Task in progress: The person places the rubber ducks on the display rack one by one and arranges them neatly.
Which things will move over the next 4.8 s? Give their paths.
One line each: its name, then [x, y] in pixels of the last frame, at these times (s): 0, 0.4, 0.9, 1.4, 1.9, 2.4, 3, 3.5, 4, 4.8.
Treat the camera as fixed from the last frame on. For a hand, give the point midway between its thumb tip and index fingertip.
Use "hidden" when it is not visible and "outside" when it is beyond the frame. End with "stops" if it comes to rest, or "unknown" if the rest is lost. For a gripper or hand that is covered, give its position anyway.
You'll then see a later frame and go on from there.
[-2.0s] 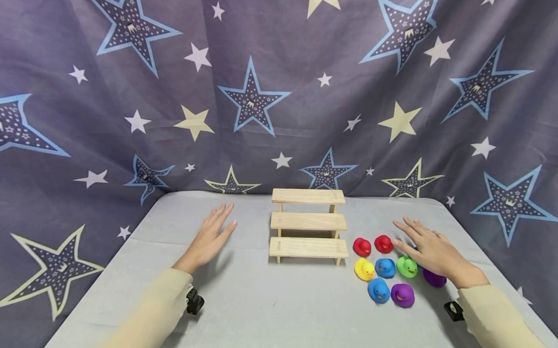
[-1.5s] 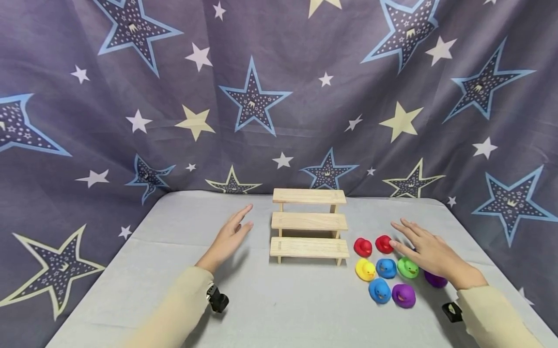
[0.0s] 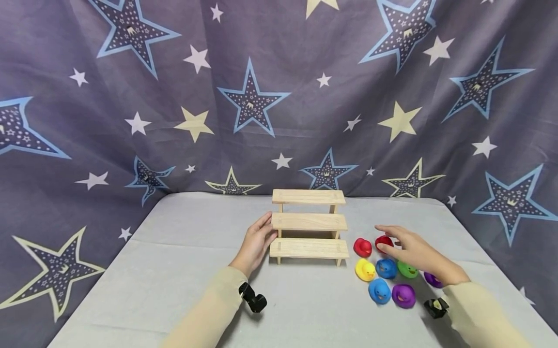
red rubber duck: [362, 248] [362, 248] [362, 248] [362, 247] [362, 247] [364, 240] [358, 220] [340, 212] [308, 201] [290, 191]
right hand: [371, 236] [362, 238] [356, 241] [353, 247] [353, 248] [353, 241] [349, 221] [331, 212] [300, 201] [281, 191]

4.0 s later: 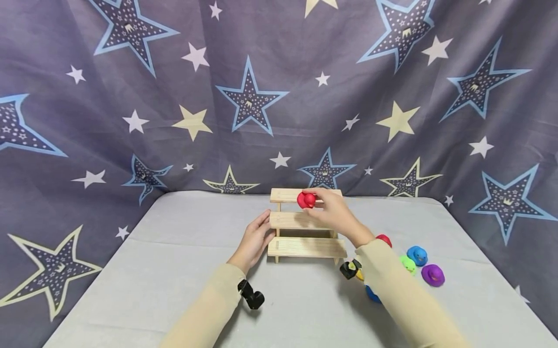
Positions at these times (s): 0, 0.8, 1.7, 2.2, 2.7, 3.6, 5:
red rubber duck: [306, 200] [288, 190] stops
right hand: [298, 200] [280, 190] [279, 188] [279, 187] [281, 188] [306, 197] [351, 259]

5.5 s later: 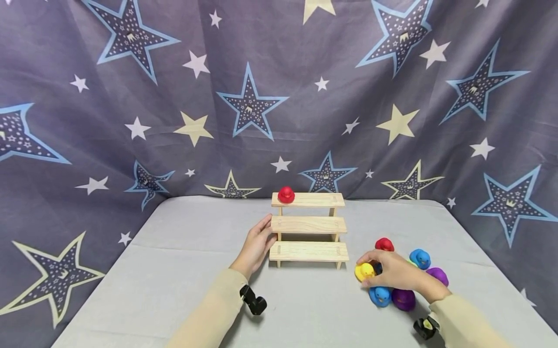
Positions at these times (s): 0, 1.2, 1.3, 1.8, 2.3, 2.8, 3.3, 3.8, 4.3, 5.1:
yellow rubber duck: [364, 273] [364, 264] [363, 261] [357, 244] [348, 230] [331, 218] [314, 203] [310, 197] stops
right hand: [353, 273] [352, 265] [351, 261] [346, 244] [336, 230] [319, 219] [305, 204] [301, 196] stops

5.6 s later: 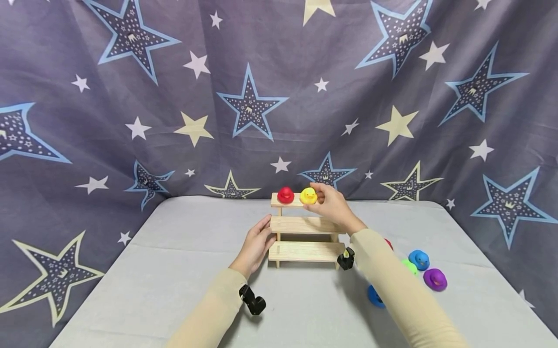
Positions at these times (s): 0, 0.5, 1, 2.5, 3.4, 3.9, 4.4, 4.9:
red rubber duck: [389, 245] [389, 245] [389, 245] [389, 245] [383, 247] [384, 246] [383, 245] [380, 230]
right hand: [302, 195] [306, 197] [314, 202] [359, 228] [372, 246] [373, 246] [372, 244] [368, 229]

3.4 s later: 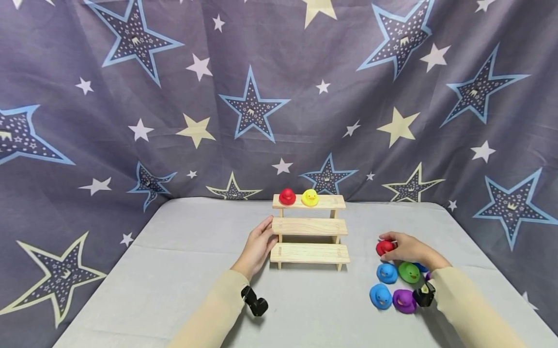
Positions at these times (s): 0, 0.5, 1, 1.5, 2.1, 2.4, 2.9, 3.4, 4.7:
red rubber duck: [385, 248] [386, 248] [385, 247] [382, 231] [371, 215] [365, 210] [348, 204] [337, 199] [332, 198]
right hand: [374, 248] [374, 247] [374, 246] [370, 231] [360, 215] [354, 210] [338, 204] [328, 198] [323, 197]

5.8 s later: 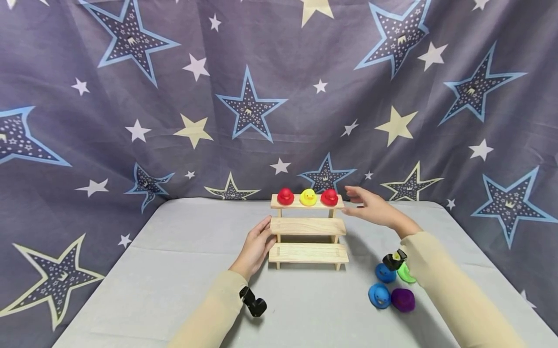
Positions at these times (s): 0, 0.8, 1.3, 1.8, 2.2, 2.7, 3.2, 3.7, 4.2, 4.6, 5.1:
blue rubber duck: [385, 274] [385, 274] [385, 274] [385, 274] [384, 271] [385, 271] [384, 270] [383, 261] [375, 251] [361, 244] [333, 236]
right hand: [338, 197] [358, 231] [367, 258] [371, 269] [370, 271] [370, 273] [370, 272] [367, 262] [359, 252] [346, 246] [321, 237]

